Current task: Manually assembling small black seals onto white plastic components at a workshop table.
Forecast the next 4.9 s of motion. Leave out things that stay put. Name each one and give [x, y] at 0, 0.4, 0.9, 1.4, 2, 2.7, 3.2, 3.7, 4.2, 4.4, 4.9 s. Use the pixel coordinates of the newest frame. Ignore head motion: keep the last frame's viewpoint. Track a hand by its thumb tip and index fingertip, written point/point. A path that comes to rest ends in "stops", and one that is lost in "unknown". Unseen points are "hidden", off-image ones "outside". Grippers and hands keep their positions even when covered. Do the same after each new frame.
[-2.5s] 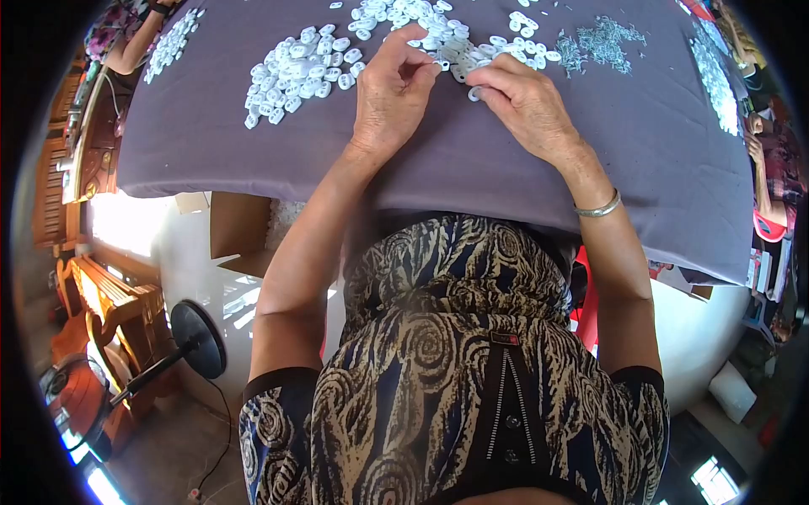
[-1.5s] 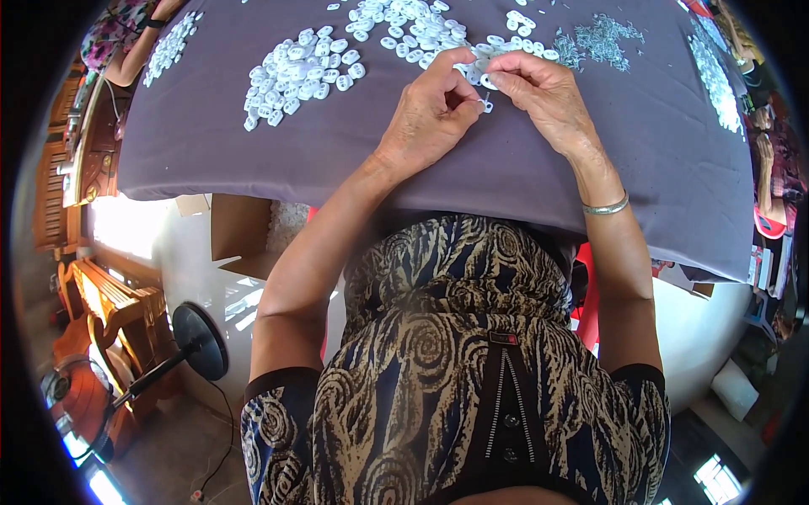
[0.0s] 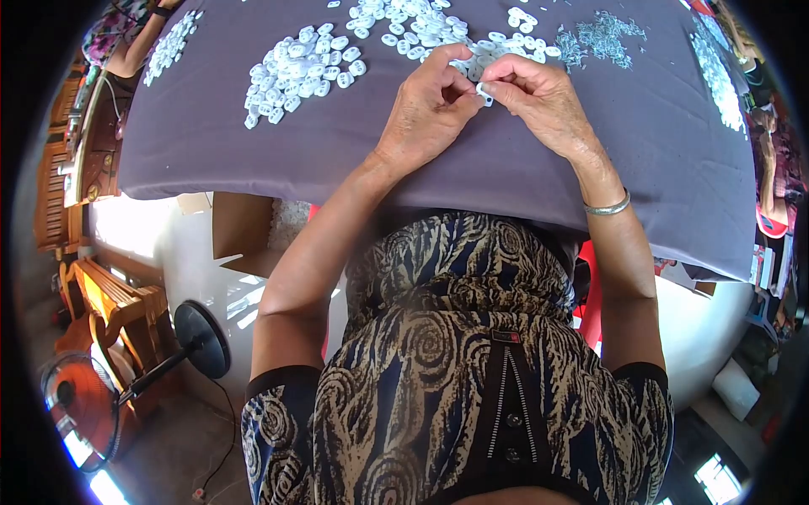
white oval plastic shell: [483, 90] [489, 88] [485, 91] [490, 108] [477, 93] hidden hidden hidden hidden hidden hidden
small white plastic insert: hidden hidden hidden hidden hidden hidden [485, 90] [489, 83] [493, 75] [486, 82] [479, 79]
left hand: [477, 99]/[470, 58] [484, 97]/[477, 64] [484, 91]/[480, 72] [488, 98]/[492, 75] [476, 92]/[485, 69] [415, 61]/[414, 51] [436, 53]/[430, 62] [434, 43]/[433, 82] [489, 100]/[477, 55] [487, 97]/[471, 53] [474, 88]/[473, 53]
right hand: [487, 87]/[484, 85] [484, 108]/[484, 84] [480, 108]/[482, 82] [477, 117]/[495, 99] [486, 97]/[503, 88] [491, 94]/[479, 79] [502, 92]/[505, 80] [490, 97]/[498, 87] [502, 72]/[494, 63] [492, 74]/[487, 71] [492, 81]/[481, 74]

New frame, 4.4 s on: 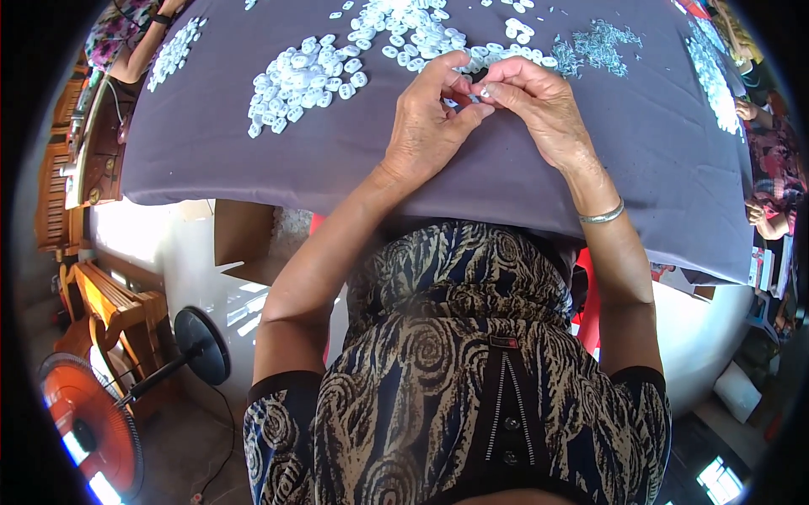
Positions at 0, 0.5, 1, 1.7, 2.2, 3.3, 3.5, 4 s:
tiny metal pin: hidden hidden hidden hidden hidden hidden [498, 69] [476, 82]
left hand: [485, 108]/[469, 65] [472, 99]/[471, 65] [474, 100]/[475, 68] [459, 100]/[459, 72] [462, 100]/[461, 74] [471, 94]/[467, 67] stops
right hand: [489, 85]/[484, 82] [490, 93]/[479, 86] [493, 97]/[484, 96] [586, 75]/[588, 75] [564, 77]/[566, 82] [562, 68]/[566, 72] [506, 68]/[507, 68] [485, 71]/[479, 73]

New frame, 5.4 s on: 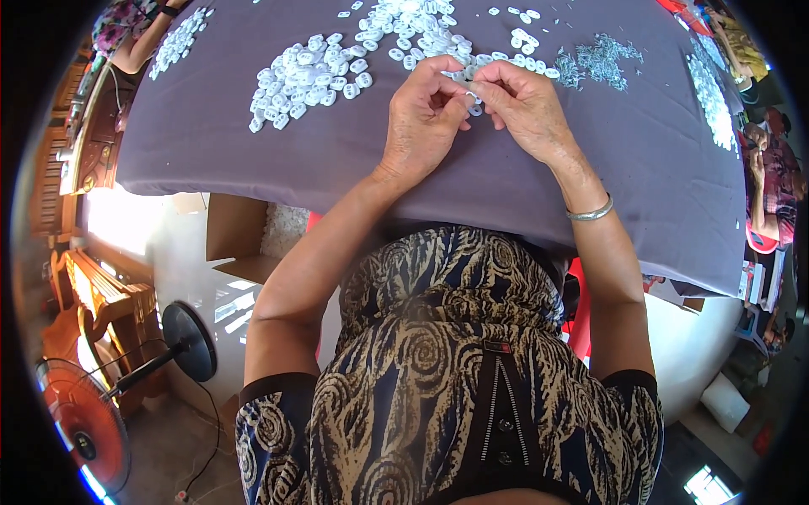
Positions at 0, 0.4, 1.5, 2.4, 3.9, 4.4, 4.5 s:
small white plastic insert: [471, 97] [465, 95] [454, 86] [465, 95] [481, 111] [477, 109] hidden
white oval plastic shell: hidden hidden [480, 107] [494, 93] [478, 100] stops
left hand: [467, 98]/[461, 69] [462, 96]/[457, 70] [450, 88]/[444, 63] [462, 96]/[457, 72] [472, 111]/[468, 81] stops
right hand: [473, 85]/[471, 90] [471, 82]/[469, 87] [486, 109]/[489, 100] [503, 109]/[512, 108] [484, 96]/[479, 95] [482, 104]/[480, 99] [481, 110]/[481, 99]

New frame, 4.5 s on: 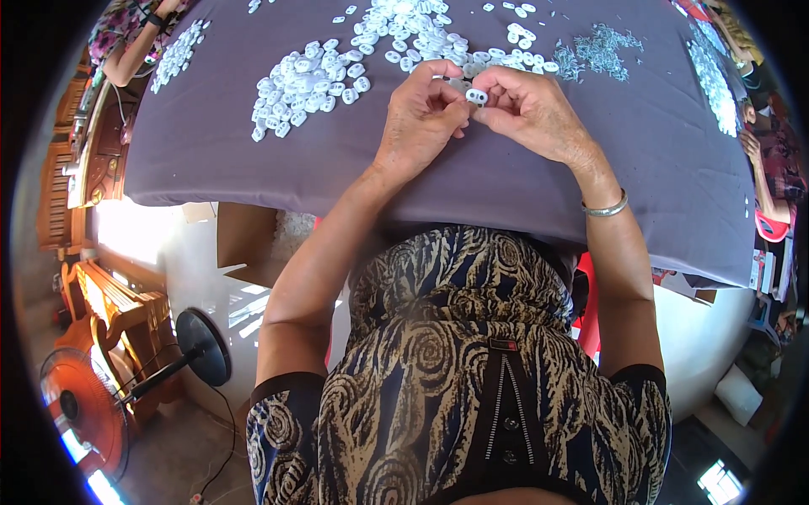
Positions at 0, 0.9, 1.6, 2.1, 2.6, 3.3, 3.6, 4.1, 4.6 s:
white oval plastic shell: [477, 96] [475, 106] [425, 91] [391, 83] hidden hidden hidden hidden hidden
left hand: [471, 105]/[462, 76] [471, 101]/[468, 82] [473, 108]/[489, 84] [381, 75]/[383, 72] [371, 69]/[366, 49] [328, 37]/[331, 24] outside [420, 7]/[391, 6] [352, 7]/outside
right hand: [481, 109]/[480, 97] [471, 118]/[473, 93] [469, 125]/[485, 119] [467, 114]/[486, 108] stops

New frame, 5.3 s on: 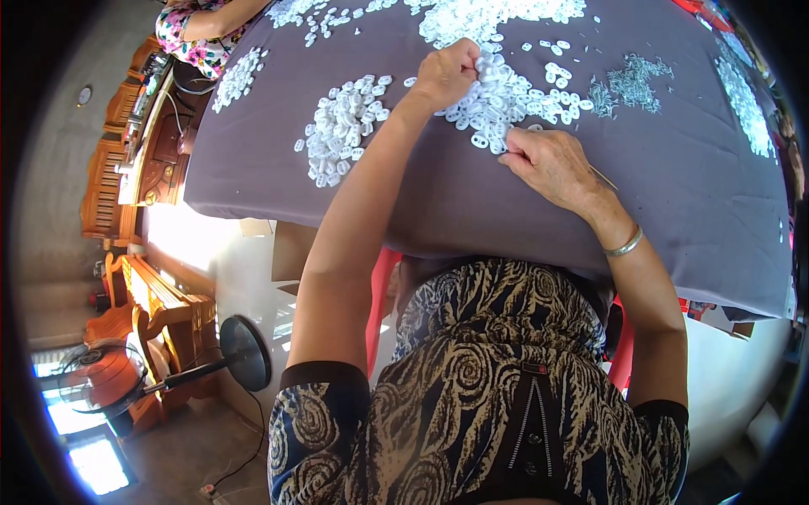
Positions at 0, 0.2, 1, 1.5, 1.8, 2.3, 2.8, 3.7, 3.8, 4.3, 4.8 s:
small white plastic insert: hidden hidden hidden hidden hidden hidden [513, 139] [511, 151] [516, 153] [517, 154] [527, 151]
left hand: [469, 71]/[475, 64] [482, 87]/[489, 80] [481, 136]/[480, 117] [484, 120]/[493, 107] [501, 131]/[512, 115] [488, 134]/[485, 119] [505, 146]/[501, 119] [503, 155]/[499, 126] [506, 156]/[502, 128] [510, 156]/[505, 130] [519, 153]/[511, 126]
right hand: [508, 156]/[529, 155] [511, 158]/[530, 155] [536, 128]/[534, 122] [540, 136]/[540, 127] [545, 137]/[544, 126] [535, 139]/[538, 132] [527, 141]/[527, 135] [563, 121]/[561, 114] [604, 103]/[604, 99] [618, 118]/[620, 116] [539, 132]/[530, 131]

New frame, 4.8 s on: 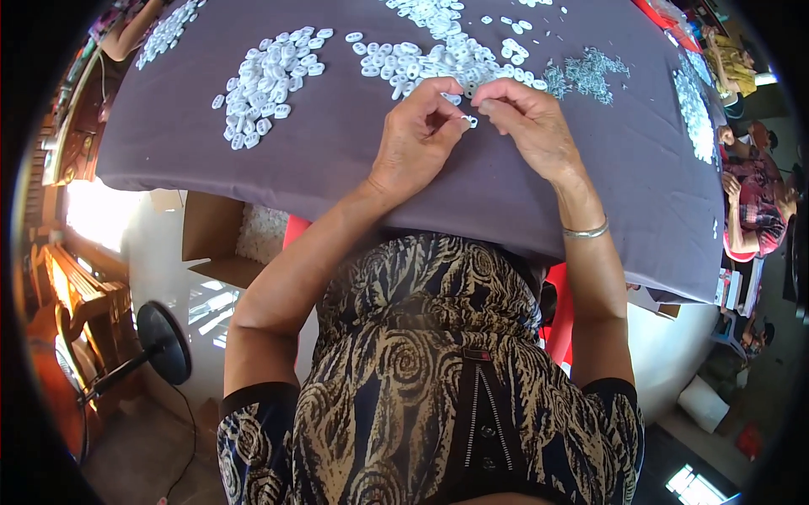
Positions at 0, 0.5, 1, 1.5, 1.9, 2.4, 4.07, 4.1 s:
small white plastic insert: [471, 121] [473, 125] [474, 125] [473, 129] [471, 127] [467, 124] [481, 137] [481, 137]
tiny metal pin: [475, 107] [469, 117] [469, 118] [468, 123] [468, 121] [466, 116] hidden hidden
left hand: [462, 123]/[458, 94] [460, 124]/[459, 95] [463, 126]/[463, 93] [463, 126]/[464, 92] [462, 126]/[458, 95] [457, 124]/[453, 97] [473, 136]/[474, 104] [473, 136]/[474, 104]
right hand: [488, 103]/[478, 101] [475, 106]/[469, 107] [475, 107]/[469, 108] [471, 114]/[475, 117] [480, 107]/[480, 108] [497, 104]/[498, 97] [493, 108]/[482, 105] [493, 109]/[482, 106]

